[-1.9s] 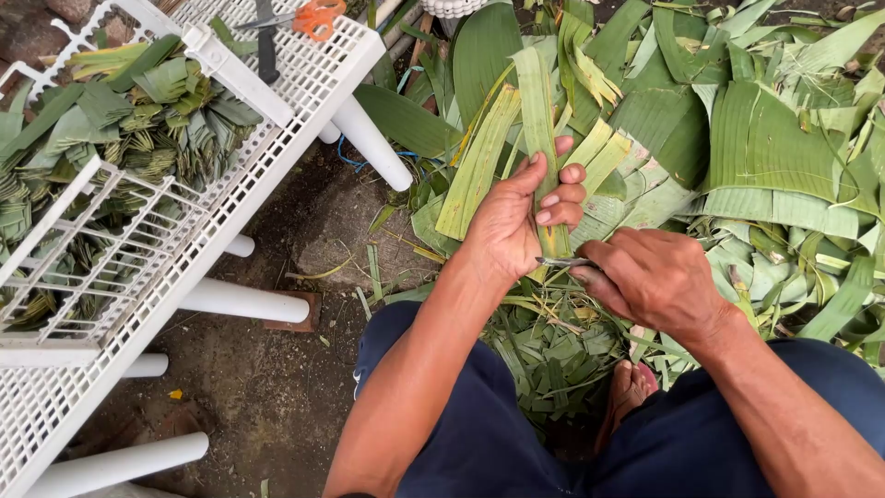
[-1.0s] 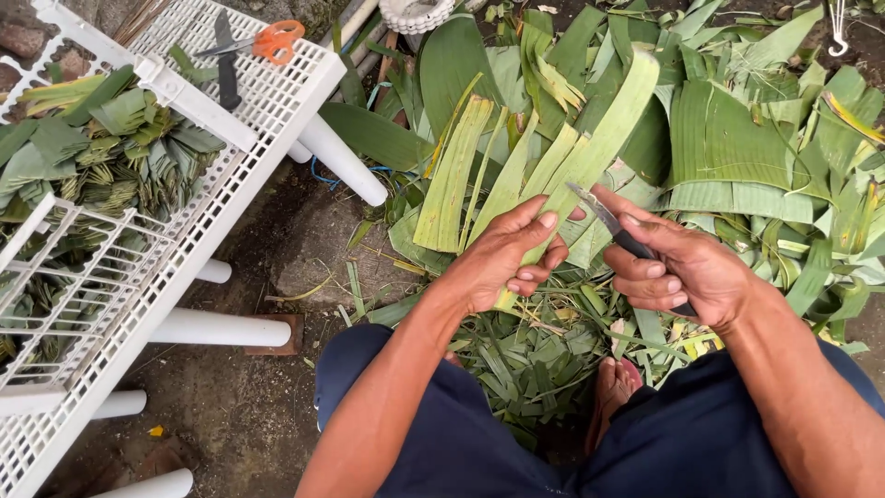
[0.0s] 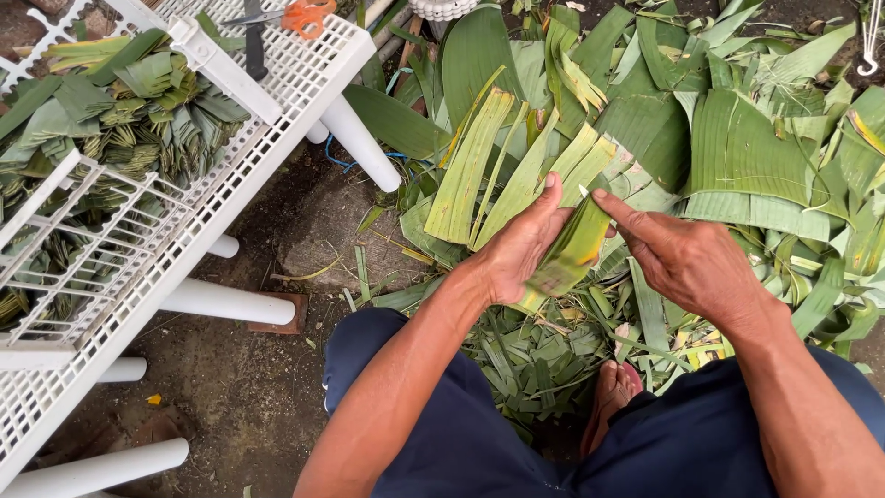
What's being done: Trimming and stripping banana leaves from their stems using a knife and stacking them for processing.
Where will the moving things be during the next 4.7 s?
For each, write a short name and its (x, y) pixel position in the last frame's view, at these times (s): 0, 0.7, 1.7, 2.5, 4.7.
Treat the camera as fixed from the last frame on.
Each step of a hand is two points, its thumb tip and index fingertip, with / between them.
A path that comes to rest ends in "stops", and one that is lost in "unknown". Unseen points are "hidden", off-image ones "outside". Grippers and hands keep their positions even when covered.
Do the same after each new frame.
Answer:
small black-handled knife: (590, 196) (590, 196) (601, 197) (626, 216) hidden
stack of long banana leaf strips: (573, 246) (570, 247) (590, 254) (610, 210) (507, 246)
left hand: (545, 172)/(609, 232) (601, 232)/(603, 224) (592, 211)/(622, 233) (600, 235)/(610, 232) (527, 244)/(542, 239)
right hand: (633, 239)/(601, 193) (639, 233)/(600, 193) (636, 236)/(614, 194) (640, 233)/(615, 212) (837, 199)/(817, 200)

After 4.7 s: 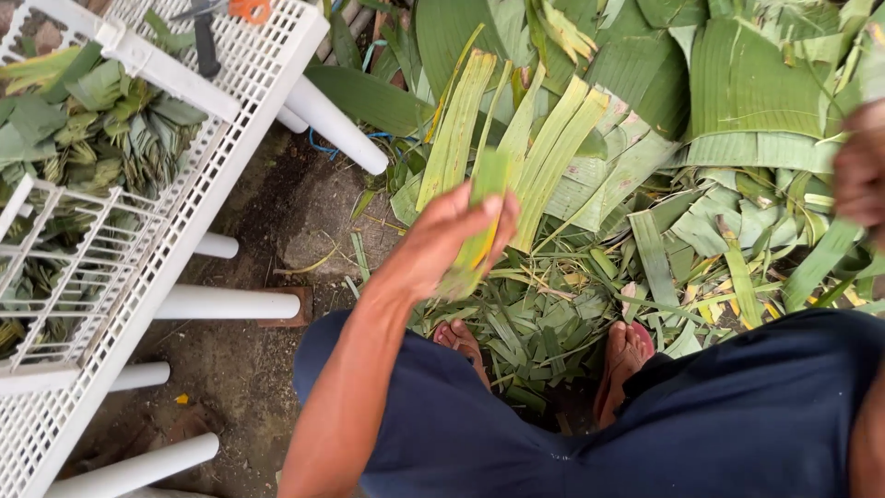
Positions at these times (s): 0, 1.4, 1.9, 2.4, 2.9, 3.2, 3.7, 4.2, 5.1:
small black-handled knife: hidden (603, 165) (596, 128) (534, 176) (496, 200) (513, 207) (543, 220) (627, 199) (250, 74)
stack of long banana leaf strips: (481, 221) (504, 154) (386, 187) (57, 204) hidden hidden hidden hidden hidden
left hand: (499, 217)/(519, 209) (508, 127)/(515, 112) (375, 152)/(390, 150) (43, 207)/(56, 184) outside outside (103, 55)/(94, 54) (441, 190)/(426, 197) (379, 173)/(361, 172)
right hand: (849, 126)/(827, 131) (553, 180)/(559, 191) (557, 126)/(559, 143) (505, 180)/(509, 192) (481, 192)/(483, 200) (478, 189)/(480, 197) (548, 209)/(540, 198) (627, 192)/(625, 173) (380, 52)/(383, 46)

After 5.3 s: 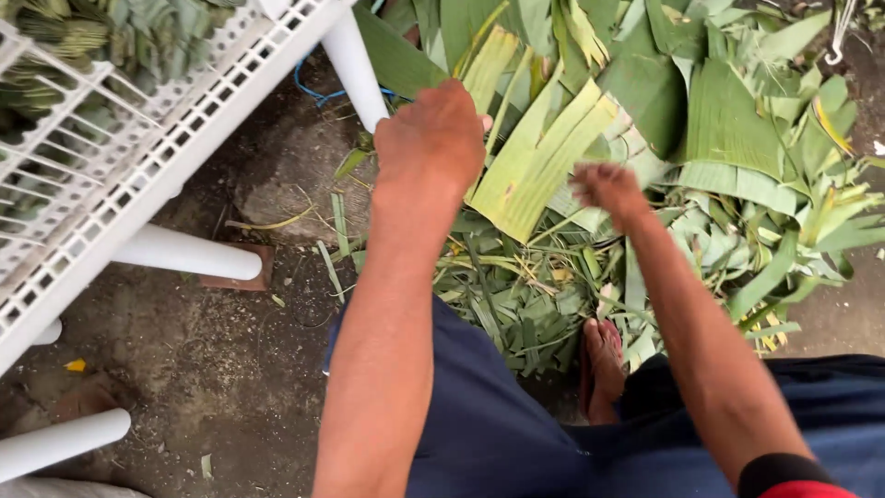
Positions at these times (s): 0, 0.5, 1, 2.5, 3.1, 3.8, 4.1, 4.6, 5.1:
wide yellow-green banana leaf piece: (542, 159) (542, 159) (542, 159) (581, 207) (557, 197) (572, 213) (583, 218) stops
banana leaf strip with brown spot: (514, 149) (514, 149) (514, 149) (548, 185) (532, 188) (535, 192) (530, 191) (528, 191) (535, 196)
left hand: (479, 126)/(454, 130) (528, 123)/(493, 126) (529, 135)/(497, 124) (554, 248)/(557, 261) (557, 251)/(552, 250) (551, 258)/(548, 258) (545, 262)/(542, 256) (545, 265)/(540, 257) (562, 264)/(556, 254)
right hand: (583, 171)/(573, 174) (548, 251)/(545, 247) (511, 240)/(528, 244) (577, 279)/(587, 284) (593, 281)/(592, 277) (605, 273)/(603, 272) (601, 273)/(603, 277) stops

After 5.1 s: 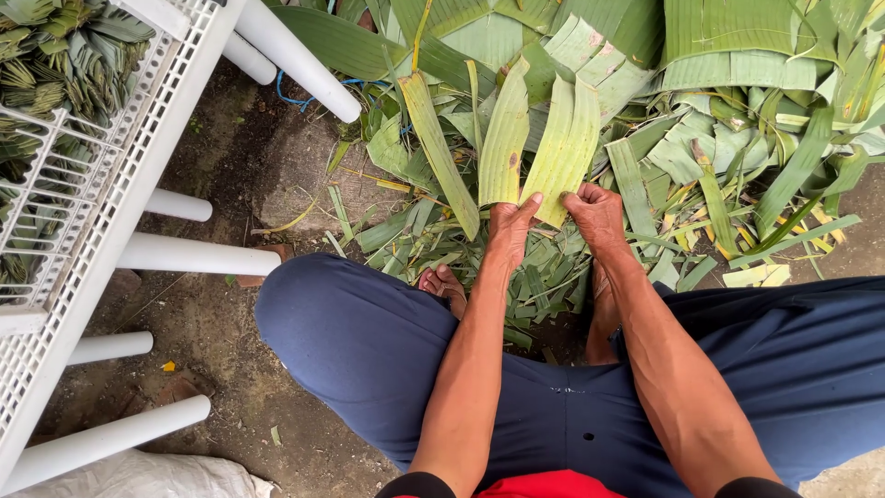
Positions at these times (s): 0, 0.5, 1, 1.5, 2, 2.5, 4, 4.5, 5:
wide yellow-green banana leaf piece: (564, 152) (568, 156) (581, 143) (511, 145) (526, 146) (542, 147) (561, 154) stops
banana leaf strip with brown spot: (503, 138) (504, 137) (499, 142) (486, 143) (498, 135) (489, 130) stops
narrow banana leaf strip: hidden hidden (599, 174) (590, 174) (588, 165) (605, 167) (601, 150) (592, 155) (596, 155)
left hand: (543, 200)/(538, 191) (538, 204)/(536, 198) (528, 211)/(513, 217) (505, 198)/(505, 193) (501, 193)/(510, 201) (525, 192)/(524, 213) (521, 198)/(529, 198) stops
right hand: (563, 198)/(569, 206) (563, 204)/(568, 213) (674, 84)/(674, 93) (624, 140)/(634, 169) (570, 163)/(555, 172) (587, 166)/(571, 171) (560, 178)/(571, 181) (542, 187)/(557, 180) (541, 185)/(561, 174)

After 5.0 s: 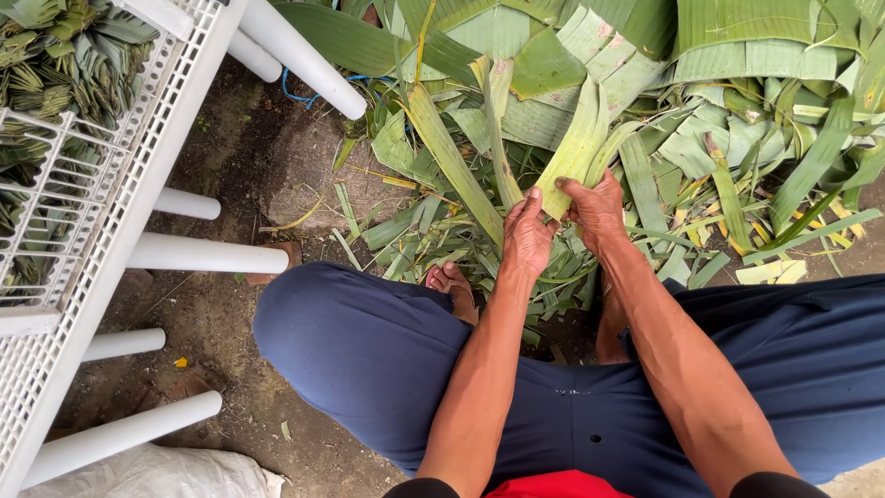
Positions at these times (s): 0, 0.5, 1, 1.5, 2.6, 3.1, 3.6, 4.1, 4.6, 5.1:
left hand: (536, 187)/(541, 190) (537, 186)/(542, 189) (534, 188)/(539, 191) (524, 191)/(528, 194) (536, 192)/(535, 198) stops
right hand: (552, 179)/(572, 168) (552, 181)/(571, 169) (552, 184)/(568, 172) (566, 181)/(574, 173) (556, 189)/(567, 178) (557, 191)/(568, 180) (557, 188)/(569, 180) (551, 189)/(563, 178) (547, 194)/(558, 184) (545, 195)/(558, 184)

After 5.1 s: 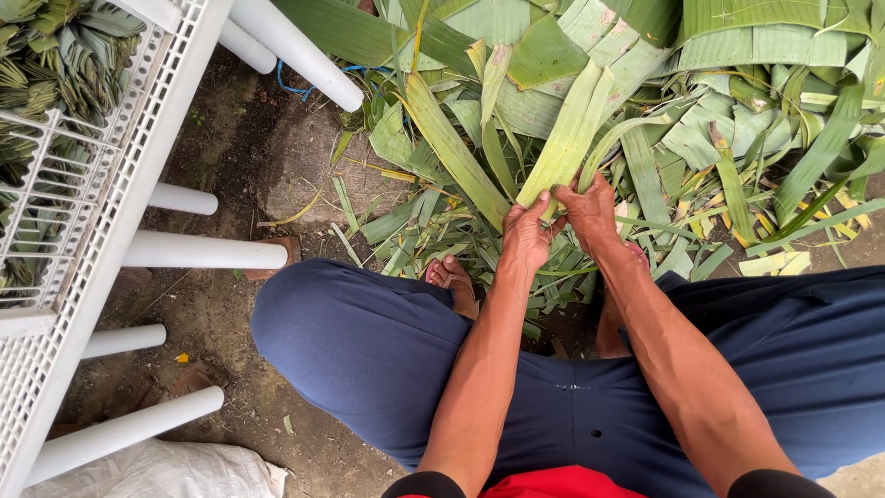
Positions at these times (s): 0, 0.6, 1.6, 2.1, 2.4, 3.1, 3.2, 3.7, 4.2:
wide yellow-green banana leaf piece: (568, 136) (557, 136) (540, 136) (567, 140) (567, 134) (576, 134) (579, 137) (585, 137) (586, 138)
narrow pale banana leaf strip: hidden (591, 125) (714, 100) (650, 156) (654, 167) (678, 154) (665, 160) (652, 146) (638, 145)
left hand: (547, 190)/(539, 193) (544, 195)/(537, 202) (547, 202)/(549, 206) (563, 207)/(567, 210) (561, 208)/(562, 223) (571, 210)/(567, 223) (571, 211)/(567, 224) (570, 214)/(571, 222) (561, 210)/(562, 217)
right hand: (547, 187)/(560, 176) (561, 171)/(584, 157) outside (612, 187)/(602, 210) (596, 193)/(608, 209) (657, 172)/(650, 177) (635, 183)/(632, 182) (596, 177)/(593, 183) (574, 189)/(582, 186)

